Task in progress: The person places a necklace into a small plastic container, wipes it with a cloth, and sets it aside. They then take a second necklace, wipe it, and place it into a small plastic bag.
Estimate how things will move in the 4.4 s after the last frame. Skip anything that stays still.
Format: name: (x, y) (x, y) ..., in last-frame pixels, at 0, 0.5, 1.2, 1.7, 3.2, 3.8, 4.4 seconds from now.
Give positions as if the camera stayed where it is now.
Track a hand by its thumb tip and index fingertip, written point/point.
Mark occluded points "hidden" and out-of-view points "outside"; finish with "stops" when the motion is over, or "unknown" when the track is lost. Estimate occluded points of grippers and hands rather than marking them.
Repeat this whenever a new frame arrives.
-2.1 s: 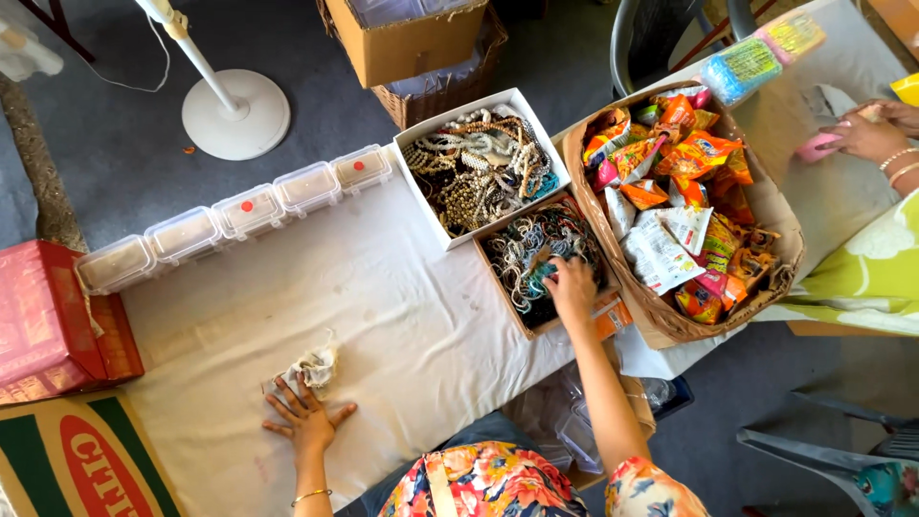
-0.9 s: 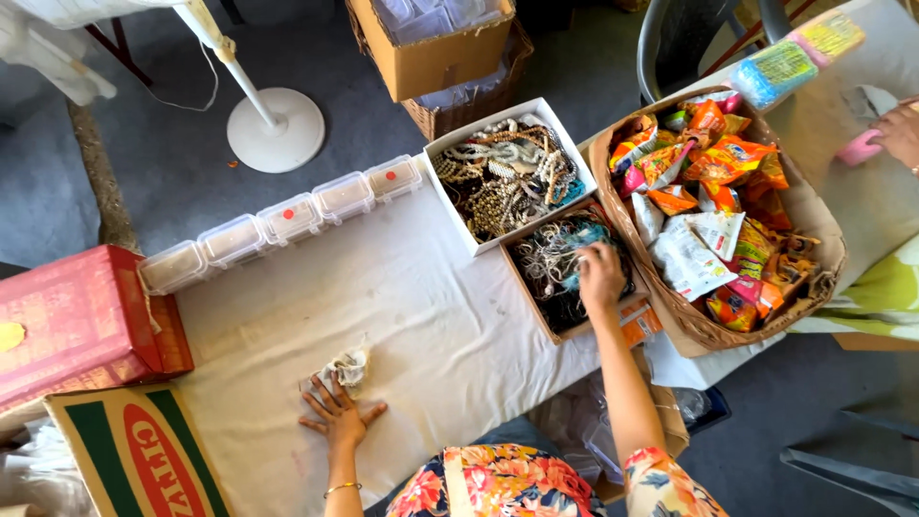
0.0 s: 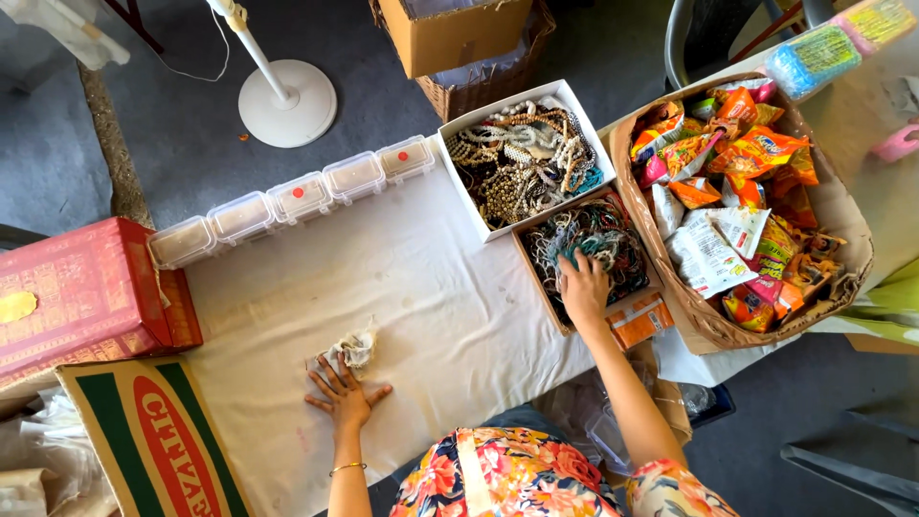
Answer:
tangled bunch of teal, green and white bead necklaces: (583, 256) (601, 248) (586, 268) (606, 249) (580, 245) (581, 251) (580, 254)
right hand: (565, 272)/(562, 255) (625, 244)/(623, 234) (576, 279)/(586, 254) (622, 249)/(637, 233) (586, 251)/(589, 232) (612, 262)/(606, 248) (591, 246)/(594, 236)

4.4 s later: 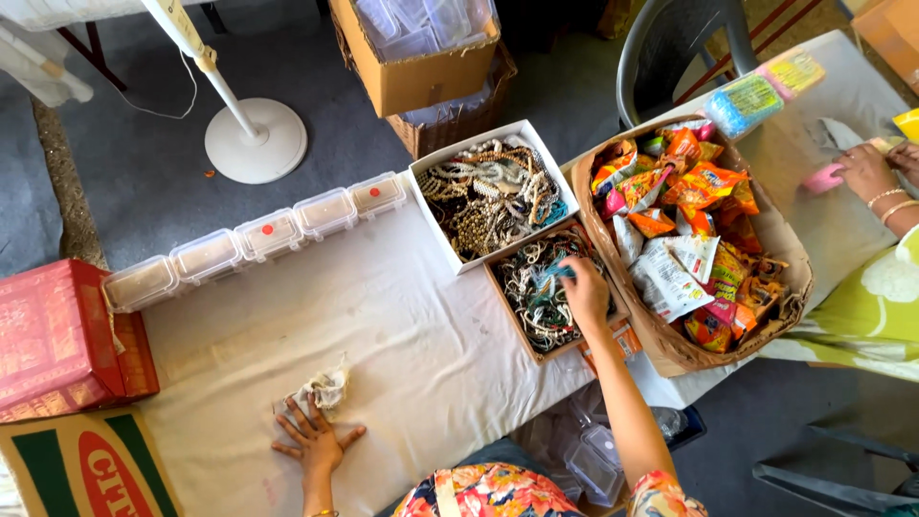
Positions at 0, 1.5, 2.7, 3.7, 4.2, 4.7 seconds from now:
right hand: (559, 276)/(562, 266) (570, 273)/(566, 256) (596, 306)/(596, 302) (585, 295)/(589, 273) (574, 302)/(595, 284) (547, 259)/(550, 243)

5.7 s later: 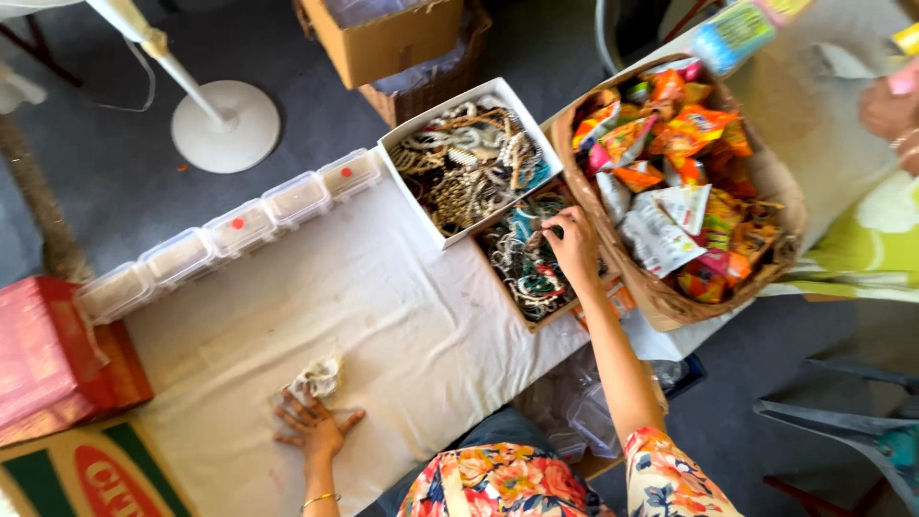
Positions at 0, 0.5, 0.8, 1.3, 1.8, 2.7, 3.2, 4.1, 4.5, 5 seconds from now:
crumpled white cloth: (317, 378) (317, 378) (317, 378) (305, 407) (270, 479) (416, 410) (418, 407) (385, 414) (409, 380) (388, 410)
brown beaded necklace: (537, 238) (559, 213) (584, 178) (446, 303) (358, 349) (368, 360) (340, 396) (360, 385) (378, 373) (371, 375)
left hand: (369, 412)/(301, 383) (373, 407)/(307, 379) (386, 400)/(321, 370) (344, 401)/(306, 391) (300, 466)/(287, 466) (378, 401)/(362, 387) (345, 429)/(315, 412) (341, 417)/(325, 410) (353, 406)/(346, 404) (350, 405)/(338, 397)
right hand: (546, 233)/(549, 228) (584, 179)/(588, 172) (616, 165)/(621, 160) (458, 281)/(460, 274) (401, 363)/(398, 349) (455, 370)/(451, 359) (448, 365)/(452, 353) (408, 357)/(400, 352) (432, 330)/(422, 319) (429, 377)/(432, 358)

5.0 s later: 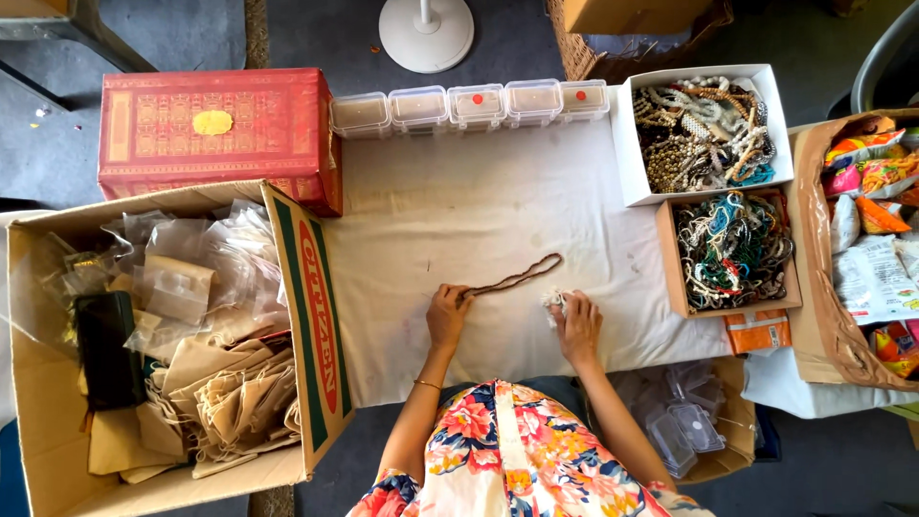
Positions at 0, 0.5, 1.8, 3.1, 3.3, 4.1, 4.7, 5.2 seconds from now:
crumpled white cloth: (556, 303) (489, 286) (555, 285) (542, 279) (478, 281) (572, 290) (591, 248) (482, 274)
brown beaded necklace: (514, 279) (518, 274) (508, 280) (514, 277) (522, 277) (515, 277) (524, 263) (526, 263)
right hand: (554, 307)/(565, 292) (500, 290)/(492, 272) (549, 268)/(559, 257) (540, 282)/(544, 261) (480, 304)/(470, 288) (567, 270)/(565, 256) (572, 267)/(571, 247) (496, 290)/(482, 269)

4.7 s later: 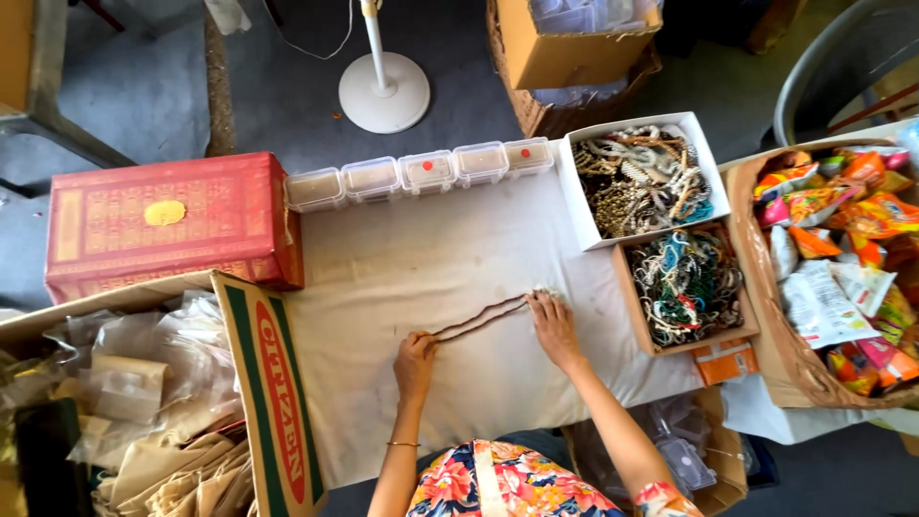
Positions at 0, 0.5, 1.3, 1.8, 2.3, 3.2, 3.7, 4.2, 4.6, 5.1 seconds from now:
crumpled white cloth: (547, 296) (442, 331) (536, 326) (529, 331) (533, 305) (523, 313) (527, 324) (528, 298) (511, 303) (516, 299)
right hand: (530, 316)/(527, 296) (458, 346)/(442, 326) (536, 317)/(532, 304) (519, 320)/(529, 305) (524, 315)/(528, 299) (534, 312)/(528, 298) (524, 313)/(523, 304) (528, 305)/(526, 294) (508, 318)/(504, 297) (523, 315)/(513, 297)

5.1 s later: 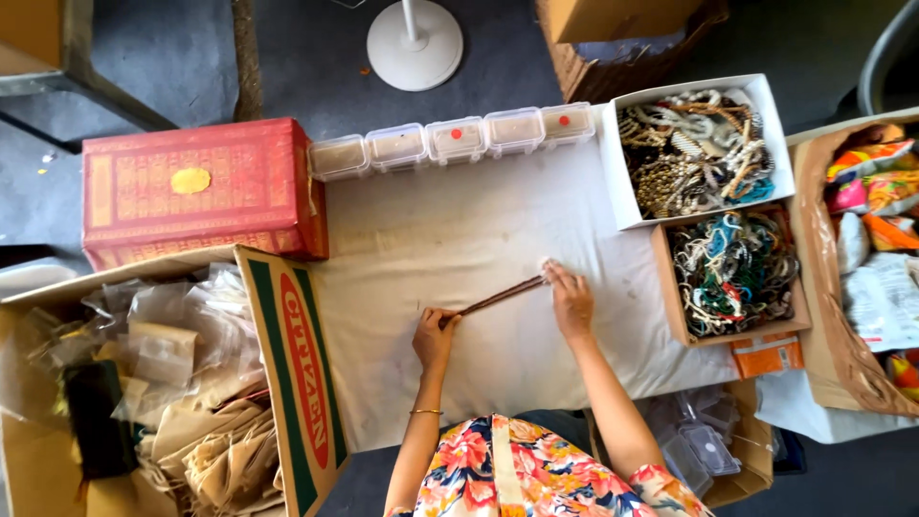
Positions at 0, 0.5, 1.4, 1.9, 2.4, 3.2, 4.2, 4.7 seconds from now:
crumpled white cloth: (547, 269) (558, 272) (559, 264) (480, 293) (547, 267) (553, 256) (561, 250) (559, 249)
right hand: (554, 285)/(544, 267) (561, 288)/(551, 275) (552, 280)/(552, 265) (495, 305)/(483, 281) (558, 283)/(545, 265) (553, 269)/(548, 248) (569, 263)/(558, 248) (560, 265)/(554, 260)

